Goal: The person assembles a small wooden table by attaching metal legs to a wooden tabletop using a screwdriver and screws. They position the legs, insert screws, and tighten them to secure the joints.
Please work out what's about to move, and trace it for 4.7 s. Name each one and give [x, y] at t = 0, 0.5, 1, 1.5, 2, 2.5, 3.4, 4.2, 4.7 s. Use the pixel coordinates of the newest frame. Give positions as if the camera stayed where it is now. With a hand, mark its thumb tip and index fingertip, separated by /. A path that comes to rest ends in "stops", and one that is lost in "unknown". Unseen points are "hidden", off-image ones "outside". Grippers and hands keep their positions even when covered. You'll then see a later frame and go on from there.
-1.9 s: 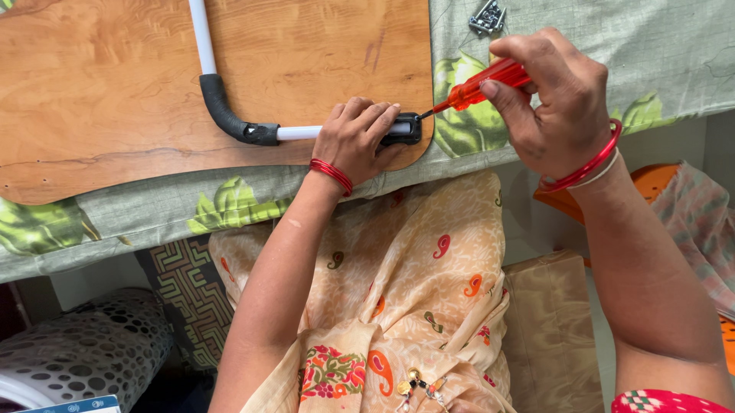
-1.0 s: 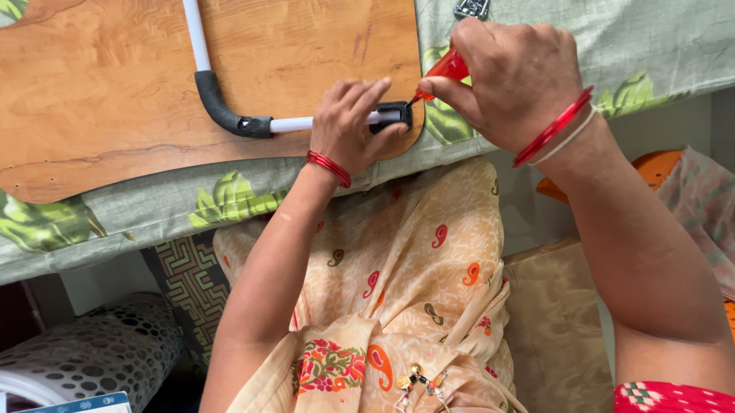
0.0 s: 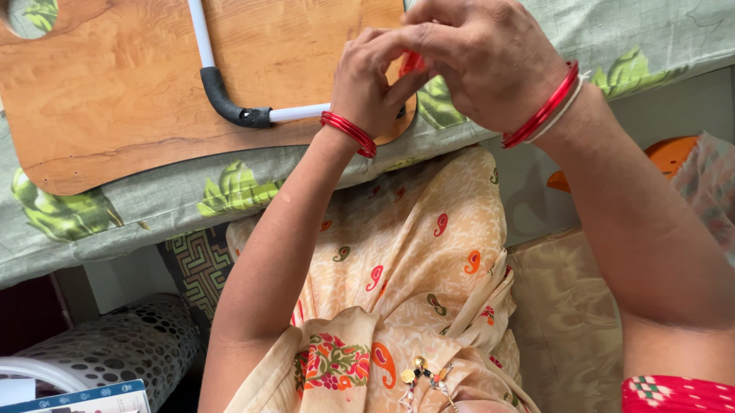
red-handled screwdriver: [412, 61] [401, 66] [411, 61] [409, 63] [404, 73] [417, 55] [431, 71] hidden hidden
left hand: [429, 73]/[423, 45] [413, 57]/[405, 47] [422, 76]/[419, 58] [427, 74]/[409, 63] [416, 77]/[413, 62] [427, 78]/[416, 68] [447, 78]/[426, 52] [415, 51]/[413, 45] [453, 85]/[441, 78]
right hand: [435, 59]/[410, 41] [396, 38]/[415, 31] [414, 63]/[423, 43] [416, 71]/[411, 55] [398, 50]/[424, 46] [414, 67]/[418, 46] [405, 33]/[387, 33] outside/[422, 27] [408, 9]/[394, 34]

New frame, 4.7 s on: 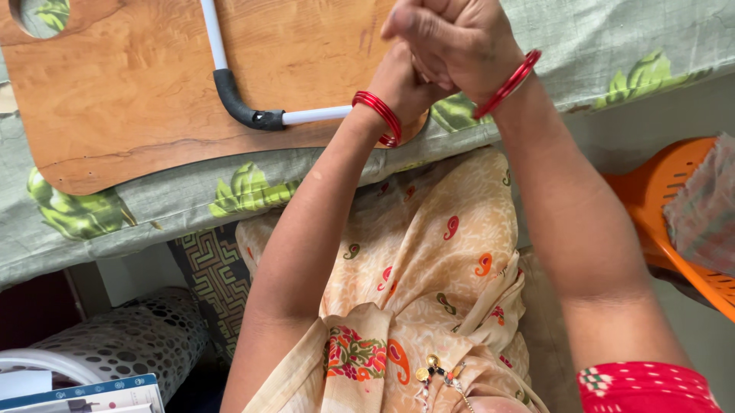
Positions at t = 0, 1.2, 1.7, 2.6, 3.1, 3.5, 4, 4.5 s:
red-handled screwdriver: hidden [434, 70] [422, 74] [436, 46] [420, 57] [420, 62] [443, 52] [434, 67]
white metal table leg with black joints: [233, 104] [233, 104] [233, 104] [234, 120] [235, 122] [233, 125] [241, 121] [241, 121]
left hand: [457, 85]/[445, 78] [408, 124]/[386, 79] [404, 129]/[379, 106] [403, 125]/[383, 96] [403, 125]/[382, 96] [402, 115]/[383, 80] [451, 81]/[439, 57] [442, 80]/[437, 70]
right hand: [407, 12]/[394, 37] outside/[430, 28] [418, 5]/[414, 34] [424, 14]/[442, 6] [435, 64]/[424, 44] [427, 55]/[431, 37] outside outside/[404, 8]

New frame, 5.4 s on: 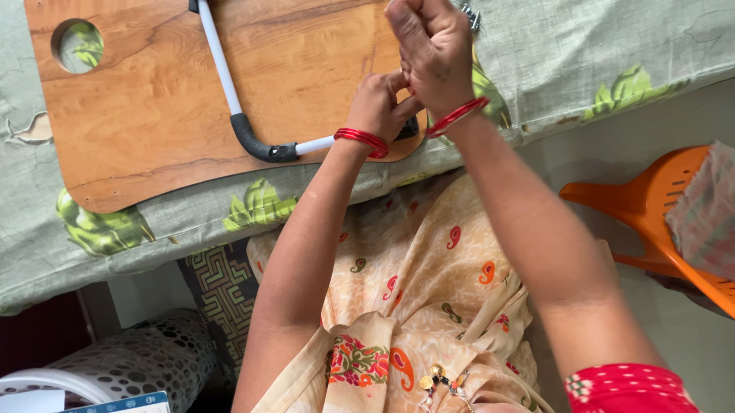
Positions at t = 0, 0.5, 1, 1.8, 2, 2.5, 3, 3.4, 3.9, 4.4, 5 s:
red-handled screwdriver: [434, 63] [442, 49] [491, 49] [510, 33] [510, 33] [510, 33] [510, 33] [510, 33] [510, 33] [510, 33] [513, 41]
white metal table leg with black joints: [249, 143] [249, 143] [249, 143] [249, 143] [249, 143] [239, 133] [248, 146] stops
left hand: [422, 102]/[417, 93] [439, 91]/[427, 77] [417, 96]/[402, 74] [373, 98]/[373, 89] [363, 95]/[366, 86] [387, 139]/[379, 114] [376, 155]/[367, 136] [376, 154]/[368, 135] [377, 152]/[368, 134] [378, 150]/[369, 130] [405, 148]/[407, 123]
right hand: [394, 5]/[394, 23] [397, 61]/[402, 31] [478, 43]/[478, 44] [442, 23]/[444, 23] [429, 14]/[428, 17] [432, 68]/[430, 72] [413, 146]/[413, 141] [408, 149]/[406, 143] [404, 151]/[402, 145] [443, 123]/[441, 114] [511, 30]/[503, 18]

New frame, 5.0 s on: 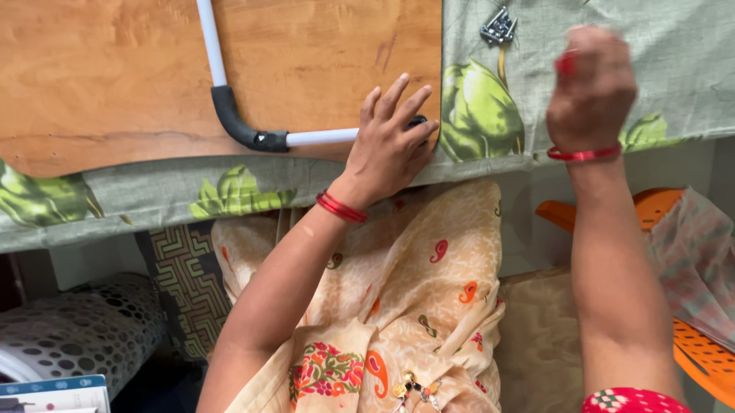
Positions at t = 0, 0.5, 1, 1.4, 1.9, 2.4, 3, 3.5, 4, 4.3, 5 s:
red-handled screwdriver: [567, 63] [539, 126] [530, 127] [532, 126] [529, 128] [527, 128] [520, 138] [529, 132] [526, 132] [525, 131] [535, 116]
left hand: [425, 155]/[434, 129] [422, 146]/[416, 107] [422, 145]/[416, 108] [422, 146]/[416, 107] [422, 145]/[416, 107] [424, 143]/[421, 97] [425, 140]/[441, 114] [422, 144]/[438, 107] stops
right hand: [569, 51]/[568, 36] [556, 126]/[599, 99] [546, 128]/[585, 101] [544, 127]/[585, 103] [542, 127]/[584, 104] [538, 129]/[578, 106] [537, 138]/[573, 112] [541, 135]/[583, 111] [539, 133]/[580, 110] [538, 132]/[577, 111] [551, 109]/[595, 86]

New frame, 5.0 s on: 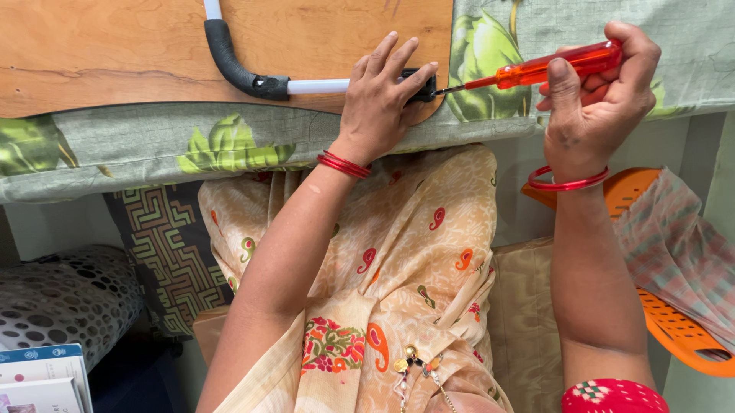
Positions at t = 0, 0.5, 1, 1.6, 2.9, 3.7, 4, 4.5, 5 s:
red-handled screwdriver: [537, 71] [506, 74] [493, 53] [503, 53] [500, 68] [496, 74] [503, 78] [495, 77] [495, 77]
small metal screw: [438, 93] [439, 87] hidden hidden [443, 79] stops
left hand: [415, 107]/[435, 66] [451, 95]/[454, 41] [493, 76]/[494, 43] [496, 75]/[494, 33] [355, 72]/[373, 64] [366, 72]/[365, 68] stops
right hand: [556, 60]/[601, 36] [493, 73]/[532, 40] [527, 62]/[530, 31] [552, 49]/[538, 21] [505, 57]/[517, 39] [506, 80]/[508, 54] [504, 90]/[517, 42] [509, 93]/[500, 53] [510, 54]/[516, 50]

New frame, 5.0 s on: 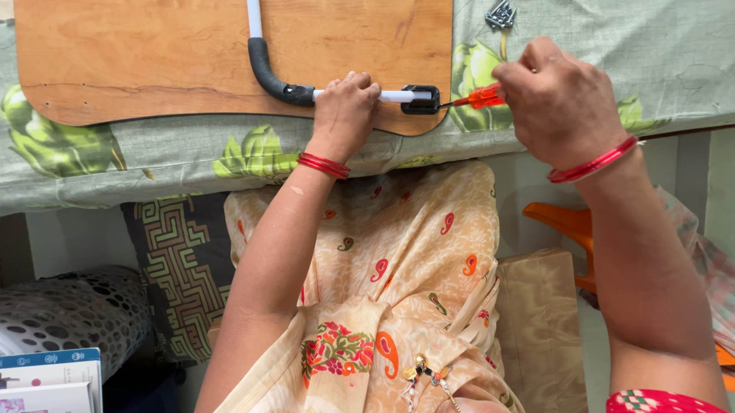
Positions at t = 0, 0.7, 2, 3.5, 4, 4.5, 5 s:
red-handled screwdriver: [485, 98] [483, 85] [487, 97] [481, 93] [476, 95] [469, 102] [471, 103]
left hand: [375, 99]/[373, 99] [375, 97]/[373, 99] [374, 96]/[372, 97] [376, 97]/[375, 90] [377, 97]/[377, 89] [376, 98]/[376, 92] [441, 118]/[437, 78]
right hand: [495, 79]/[500, 75] [492, 90]/[516, 62] [507, 105]/[495, 92] [495, 79]/[518, 75] [485, 92]/[499, 84] [477, 94]/[489, 98] [469, 57]/[497, 67]

